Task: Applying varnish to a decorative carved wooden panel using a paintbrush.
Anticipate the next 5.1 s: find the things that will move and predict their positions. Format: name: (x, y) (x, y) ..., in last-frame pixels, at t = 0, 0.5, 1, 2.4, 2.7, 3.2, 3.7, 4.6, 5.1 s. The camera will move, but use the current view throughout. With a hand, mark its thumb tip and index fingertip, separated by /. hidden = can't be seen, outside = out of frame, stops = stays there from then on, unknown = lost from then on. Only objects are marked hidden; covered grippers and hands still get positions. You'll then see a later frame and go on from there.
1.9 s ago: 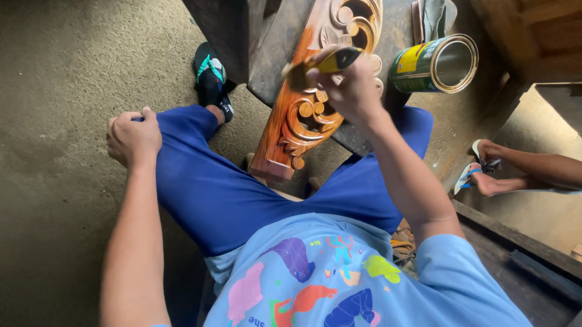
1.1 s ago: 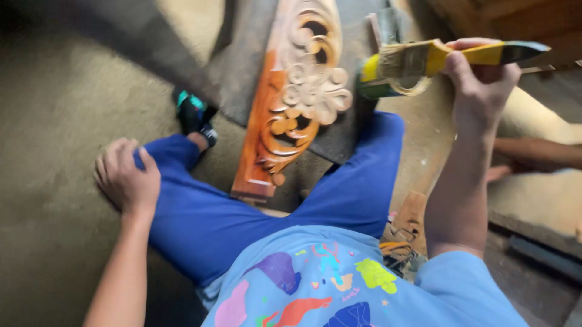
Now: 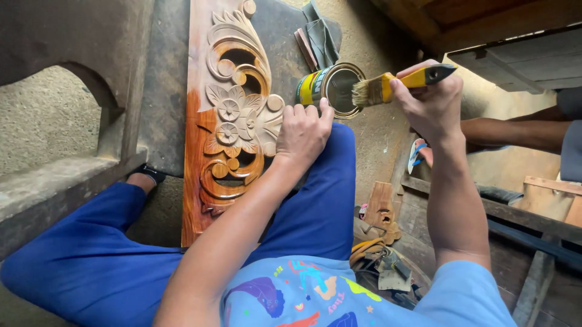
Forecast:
yellow-handled paintbrush: (402, 83) (438, 92) (248, 139) (225, 101) (213, 130) (209, 138) (233, 158) (236, 145) (245, 129)
left hand: (320, 109)/(323, 103) (317, 125)/(325, 106) (60, 247)/(21, 261) (45, 242)/(7, 246) (50, 240)/(9, 245) (48, 242)/(11, 246) (46, 245)/(6, 250) (52, 241)/(14, 246) (50, 245)/(12, 249)
right hand: (394, 77)/(399, 78) (451, 86)/(459, 84) (243, 145)/(245, 134) (209, 103)/(233, 102) (197, 130)/(220, 129) (203, 145)/(204, 136) (248, 163)/(237, 159) (230, 150)/(231, 146) (250, 134)/(250, 137)

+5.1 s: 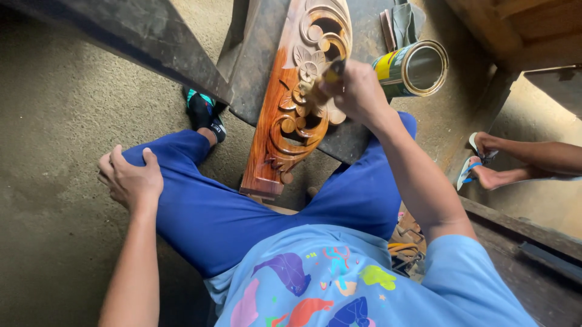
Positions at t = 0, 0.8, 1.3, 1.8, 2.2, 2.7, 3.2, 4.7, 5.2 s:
yellow-handled paintbrush: (327, 80) (317, 72) (280, 43) (367, 68) (335, 85) (308, 55) (338, 92) (319, 119) (334, 112)
right hand: (330, 86)/(331, 88) (318, 74)/(321, 77) (269, 57)/(284, 46) (360, 67)/(364, 61) (326, 86)/(332, 77) (295, 55)/(319, 49) (328, 91)/(336, 88) (329, 131)/(312, 126) (351, 128)/(329, 116)

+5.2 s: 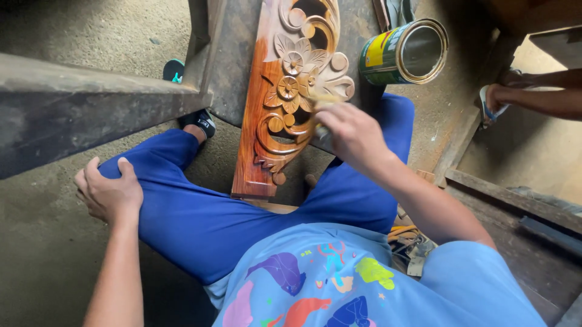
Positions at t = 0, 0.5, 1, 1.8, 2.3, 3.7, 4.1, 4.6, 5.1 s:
yellow-handled paintbrush: (322, 113) (333, 91) (331, 109) (349, 91) (348, 95) (387, 131) (388, 112) (380, 126) (312, 124)
left hand: (120, 161)/(98, 160) (122, 160)/(99, 160) (123, 160)/(99, 158) (122, 160)/(99, 159) (123, 159)/(100, 160) (132, 166)/(110, 169) (134, 163)/(111, 164) (200, 159)/(195, 150) (228, 153)/(233, 151)
right hand: (341, 129)/(316, 119) (328, 92)/(331, 87) (332, 116)/(332, 109) (343, 89)/(348, 85) (341, 91)/(350, 94) (382, 131)/(384, 128) (382, 112)/(388, 107) (377, 126)/(385, 124) (303, 127)/(323, 124)

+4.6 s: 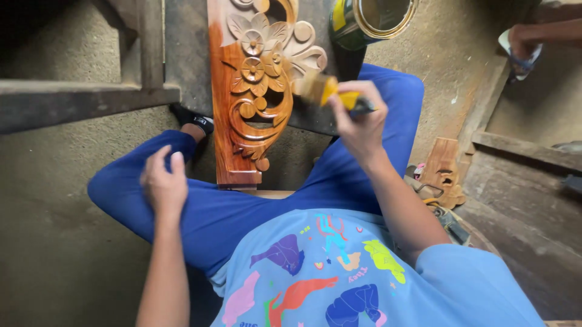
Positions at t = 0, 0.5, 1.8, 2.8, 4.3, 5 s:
yellow-handled paintbrush: (335, 93) (265, 103) (286, 112) (340, 56) (465, 58) outside
carved wooden panel: (255, 57) (255, 57) (255, 57) (247, 61) (263, 87) (263, 87)
left hand: (176, 156)/(169, 147) (202, 146)/(211, 144) (206, 142)/(218, 148) (211, 144)/(225, 152) (201, 166)/(204, 161) (398, 23)/outside
right hand: (333, 94)/(339, 90) (258, 107)/(276, 101) (281, 110)/(289, 105) (329, 54)/(334, 47) (479, 54)/(481, 45) outside

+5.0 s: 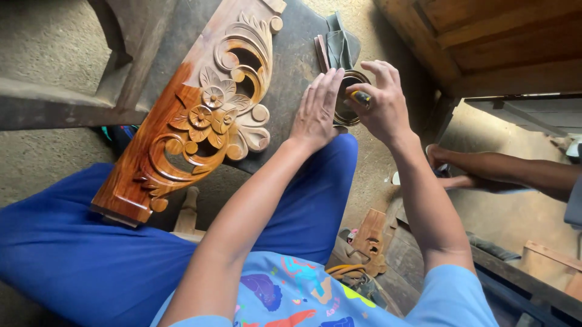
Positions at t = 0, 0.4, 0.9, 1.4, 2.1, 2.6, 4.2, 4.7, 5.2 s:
yellow-handled paintbrush: (356, 96) (397, 90) (442, 94) (371, 86) (402, 100) (342, 154) (296, 128) (292, 127) (276, 117)
left hand: (340, 128)/(340, 72) (336, 117)/(336, 66) (321, 115)/(332, 67) (341, 119)/(333, 68) (324, 110)/(331, 66) (130, 184)/(116, 169) outside/(68, 321) unknown
right hand: (348, 99)/(349, 88) (391, 88)/(399, 86) (443, 86)/(451, 89) (362, 87)/(368, 82) (401, 102)/(403, 101) (352, 161)/(354, 150) (299, 128)/(303, 120) (292, 126)/(298, 118) (276, 115)/(282, 109)

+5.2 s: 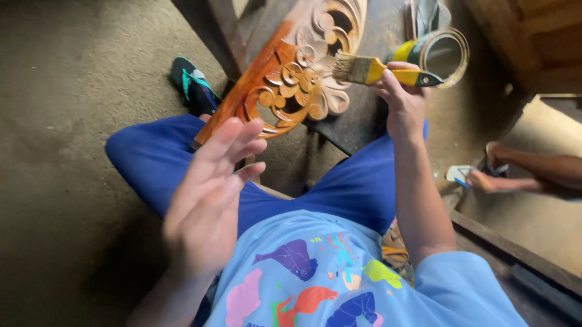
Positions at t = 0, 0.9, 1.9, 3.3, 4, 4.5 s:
yellow-handled paintbrush: (384, 74) (346, 56) (359, 32) (348, 25) (354, 64) (340, 73)
left hand: (231, 188)/(230, 128) (117, 133)/(103, 133) (113, 130)/(101, 134) (112, 128)/(100, 132) stops
right hand: (386, 70)/(391, 66) (342, 50)/(348, 48) (350, 37)/(356, 34) (343, 32)/(352, 29) (337, 68)/(349, 64) (334, 69)/(346, 65)

